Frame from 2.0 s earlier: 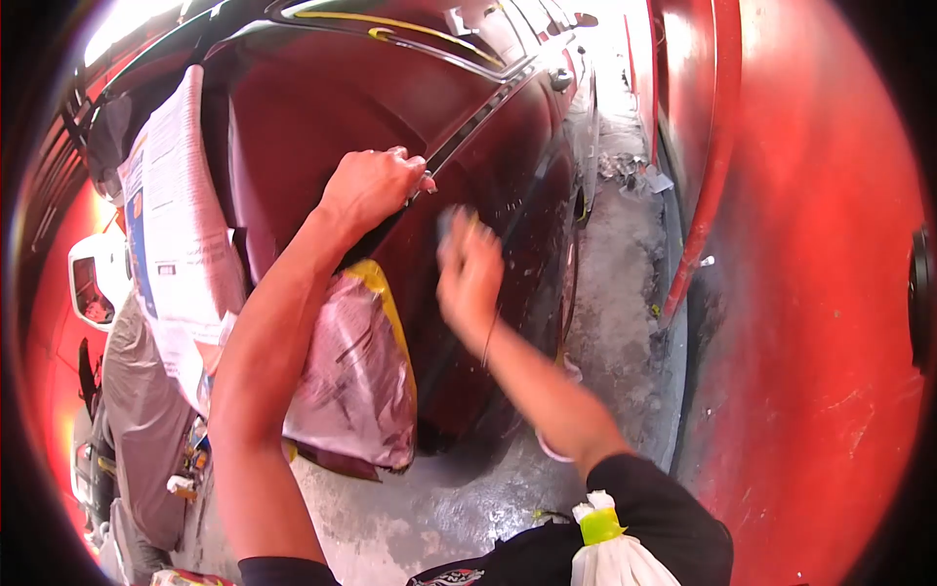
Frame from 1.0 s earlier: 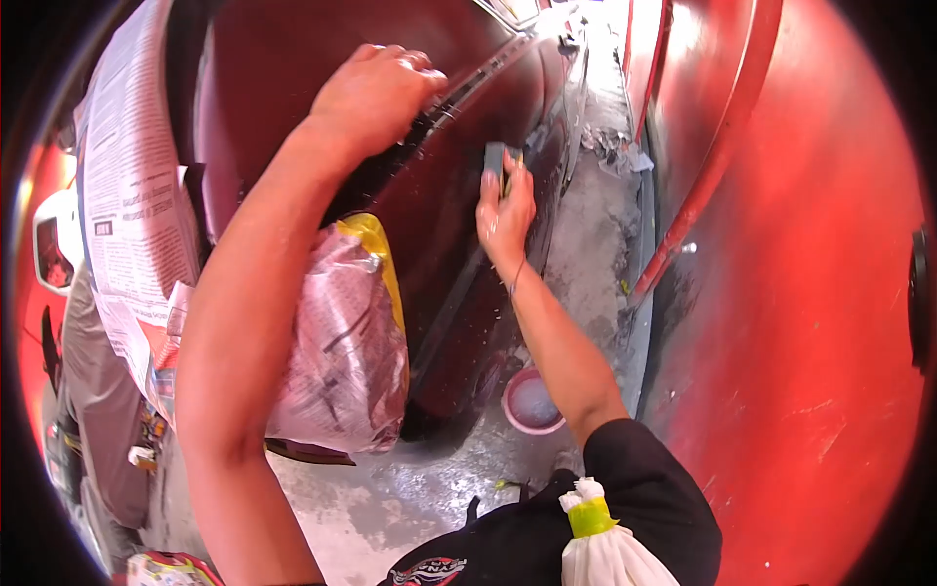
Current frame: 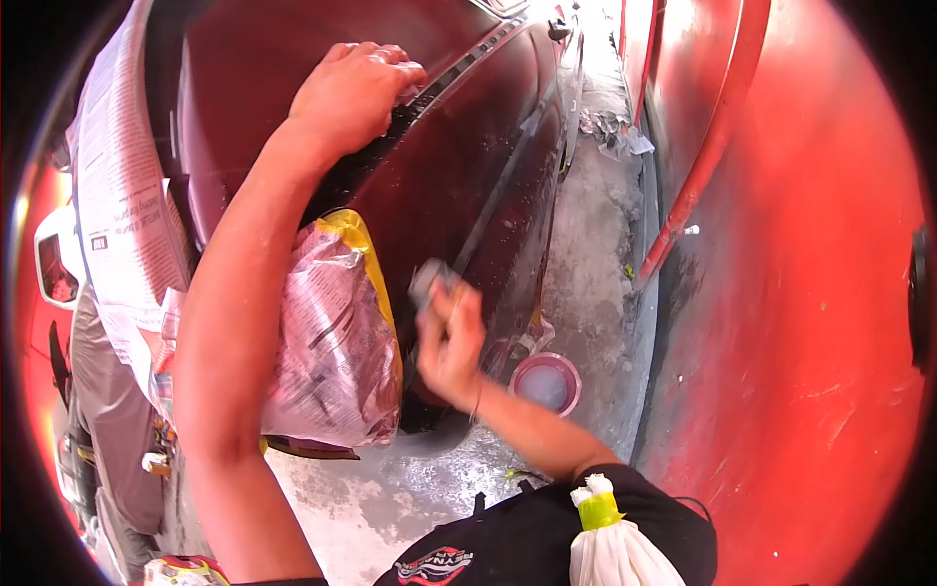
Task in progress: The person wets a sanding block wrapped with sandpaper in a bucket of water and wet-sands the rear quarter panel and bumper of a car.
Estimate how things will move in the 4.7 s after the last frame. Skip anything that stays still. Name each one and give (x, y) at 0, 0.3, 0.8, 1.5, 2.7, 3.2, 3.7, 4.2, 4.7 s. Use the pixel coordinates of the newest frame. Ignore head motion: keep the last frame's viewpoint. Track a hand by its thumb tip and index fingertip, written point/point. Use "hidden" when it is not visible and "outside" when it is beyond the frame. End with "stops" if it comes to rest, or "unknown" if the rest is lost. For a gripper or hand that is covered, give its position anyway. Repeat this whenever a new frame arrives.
sanding block wrapped in grey sandpaper: (432, 283) (446, 208) (406, 176) (441, 71) (487, 82) (463, 238) (489, 211) (483, 176) (537, 3)
left hand: (374, 99)/(415, 74) (384, 96)/(413, 77) (389, 89)/(404, 79) (372, 67)/(399, 27) (377, 64)/(412, 41) (379, 63)/(414, 44) (377, 65)/(413, 43) (377, 67)/(410, 41) (361, 67)/(406, 43)
right hand: (439, 281)/(448, 255) (430, 240)/(443, 210) (396, 206)/(402, 163) (436, 104)/(445, 78) (472, 109)/(479, 88) (468, 229)/(477, 206) (486, 204)/(499, 190) (475, 199)/(486, 176) (513, 18)/(537, 5)

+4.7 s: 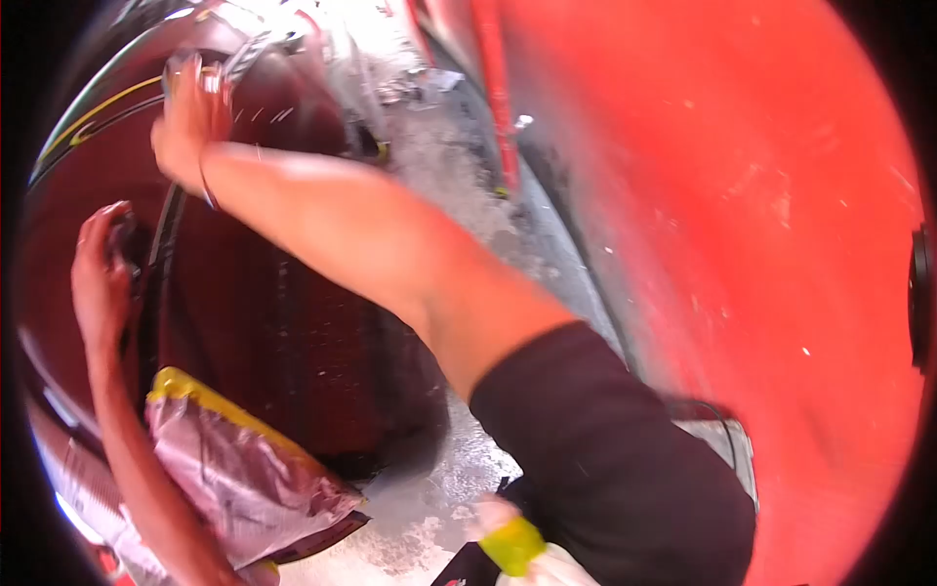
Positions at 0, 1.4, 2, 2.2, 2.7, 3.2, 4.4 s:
sanding block wrapped in grey sandpaper: (193, 70) (184, 252) (380, 299) (455, 314) (489, 305) (500, 263) (492, 323)
small blue cloth: hidden (150, 317) (161, 302) (165, 292) hidden hidden (505, 363)
left hand: (108, 252)/(120, 206) (179, 277)/(178, 262) (180, 261)/(176, 269) (178, 254)/(180, 257) (344, 317)/(331, 281) (392, 341)/(366, 321) (490, 356)/(493, 361)
right hand: (183, 102)/(196, 71) (189, 237)/(188, 236) (385, 300)/(380, 285) (459, 318)/(457, 308) (493, 303)/(495, 298) (503, 264)/(505, 256) (494, 323)/(498, 326)

